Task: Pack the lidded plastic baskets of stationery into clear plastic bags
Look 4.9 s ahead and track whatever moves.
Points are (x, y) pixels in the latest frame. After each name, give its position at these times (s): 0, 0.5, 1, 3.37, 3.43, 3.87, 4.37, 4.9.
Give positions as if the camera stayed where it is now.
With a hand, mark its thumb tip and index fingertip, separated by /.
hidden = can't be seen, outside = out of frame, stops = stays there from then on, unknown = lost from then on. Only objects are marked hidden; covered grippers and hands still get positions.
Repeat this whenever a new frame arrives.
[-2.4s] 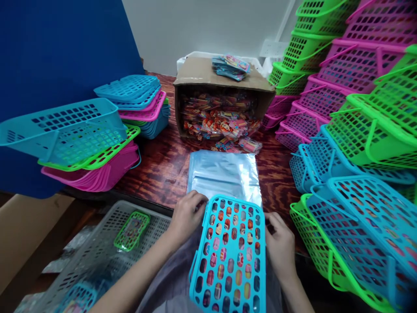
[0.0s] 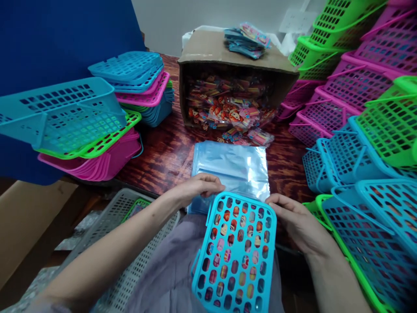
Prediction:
blue lidded basket of stationery: (237, 250) (237, 250) (237, 250) hidden (241, 206) (243, 208) (236, 225) (239, 238)
clear plastic bag: (233, 171) (233, 173) (237, 191) hidden (239, 188) (241, 193) (238, 211) (243, 215)
left hand: (226, 190)/(217, 195) (222, 193)/(219, 199) (217, 238)/(216, 238) unknown
right hand: (269, 204)/(269, 208) (277, 210)/(273, 211) (280, 248)/(274, 244) unknown

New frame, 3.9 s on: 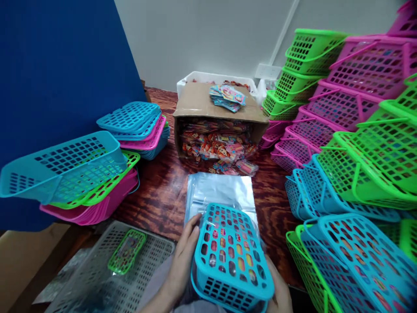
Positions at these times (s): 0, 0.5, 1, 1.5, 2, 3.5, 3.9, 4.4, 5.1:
blue lidded basket of stationery: (231, 250) (227, 266) (228, 279) (225, 278) (225, 257) (231, 218) (232, 219) (231, 218) (229, 206)
clear plastic bag: (230, 231) (229, 249) (233, 256) (228, 264) (225, 247) (231, 218) (233, 217) (231, 218) (230, 211)
right hand: (256, 274)/(251, 252) (268, 274)/(250, 253) (253, 268)/(240, 251) unknown

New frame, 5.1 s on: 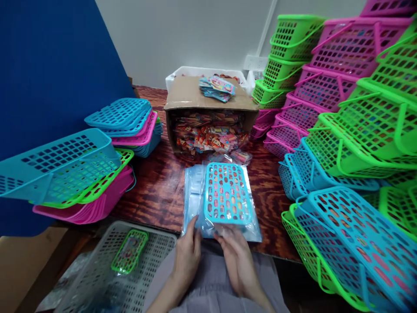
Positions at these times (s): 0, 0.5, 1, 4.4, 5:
blue lidded basket of stationery: (226, 193) (227, 191) (228, 191) (223, 174) (223, 174)
clear plastic bag: (227, 197) (228, 196) (228, 195) (227, 188) (227, 188)
left hand: (196, 232)/(197, 218) (187, 235)/(190, 216) (236, 206)/(237, 186) (209, 84)/(208, 88) (209, 88)/(209, 87)
right hand: (226, 231)/(224, 223) (244, 248)/(241, 251) (244, 217)/(244, 200) (215, 85)/(222, 86) (212, 82)/(213, 81)

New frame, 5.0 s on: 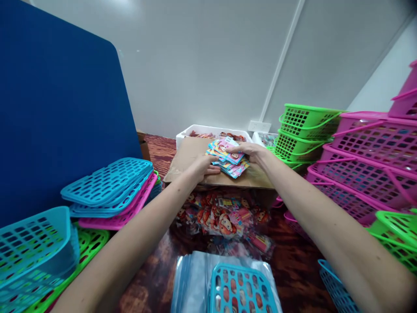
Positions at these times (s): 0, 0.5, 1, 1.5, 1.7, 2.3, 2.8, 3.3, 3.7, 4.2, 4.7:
small bunch of cartoon label cards: (225, 149) (221, 152) (222, 152) (213, 166) (238, 227) (154, 290) (155, 271) (149, 276) (188, 252) (284, 294) (301, 293)
left hand: (220, 160)/(219, 158) (220, 164)/(220, 157) (215, 155)/(216, 154) (208, 167)/(211, 155) (228, 219)/(229, 208) (158, 287)/(159, 275) (144, 264)/(148, 249) (148, 263)/(147, 258) (188, 243)/(188, 234) (297, 286)/(280, 263) outside/(215, 312)

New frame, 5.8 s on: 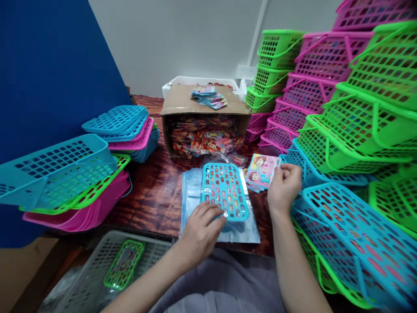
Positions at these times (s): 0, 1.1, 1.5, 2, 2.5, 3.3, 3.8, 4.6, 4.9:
blue lidded basket of stationery: (223, 191) (223, 191) (223, 191) (223, 191) (223, 191) (223, 191) (224, 192) (223, 201) (215, 210)
clear plastic bag: (225, 197) (225, 203) (224, 202) (224, 198) (224, 196) (225, 198) (224, 198) (223, 207) (216, 217)
cartoon label card: (263, 169) (226, 217) (224, 208) (218, 188) (222, 184) (222, 187) (221, 186) (219, 193) (212, 201)
left hand: (220, 225)/(229, 222) (217, 228)/(224, 227) (217, 227)/(225, 224) (215, 227)/(224, 224) (214, 231)/(224, 226) (191, 204)/(192, 197) (209, 191)/(208, 197) (204, 202)/(205, 195) (203, 209)/(203, 203)
right hand: (275, 169)/(278, 167) (237, 224)/(239, 220) (223, 248)/(223, 227) (222, 217)/(219, 199) (224, 214)/(222, 196) (229, 245)/(229, 222) (238, 191)/(236, 189) (239, 197)/(238, 190) (233, 208)/(233, 202)

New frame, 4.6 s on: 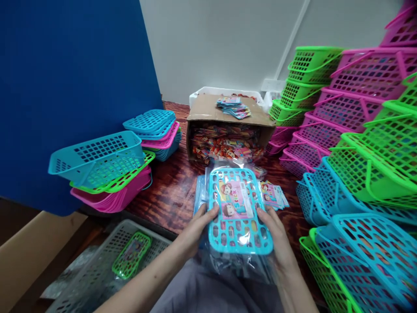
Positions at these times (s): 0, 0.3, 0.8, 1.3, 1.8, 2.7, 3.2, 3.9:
blue lidded basket of stationery: (237, 210) (228, 218) (176, 253) outside outside outside (92, 286) outside
clear plastic bag: (238, 216) (229, 224) (175, 264) outside outside outside (89, 288) outside
cartoon label card: (235, 200) (227, 207) (170, 242) outside outside outside (82, 291) outside
left hand: (219, 206)/(219, 200) (217, 213)/(216, 208) (157, 256)/(161, 236) outside outside outside outside outside
right hand: (256, 208)/(254, 202) (249, 219)/(248, 212) (195, 250)/(200, 236) outside/(97, 306) outside (105, 295)/(116, 284) (103, 277)/(113, 267) outside/(96, 307)

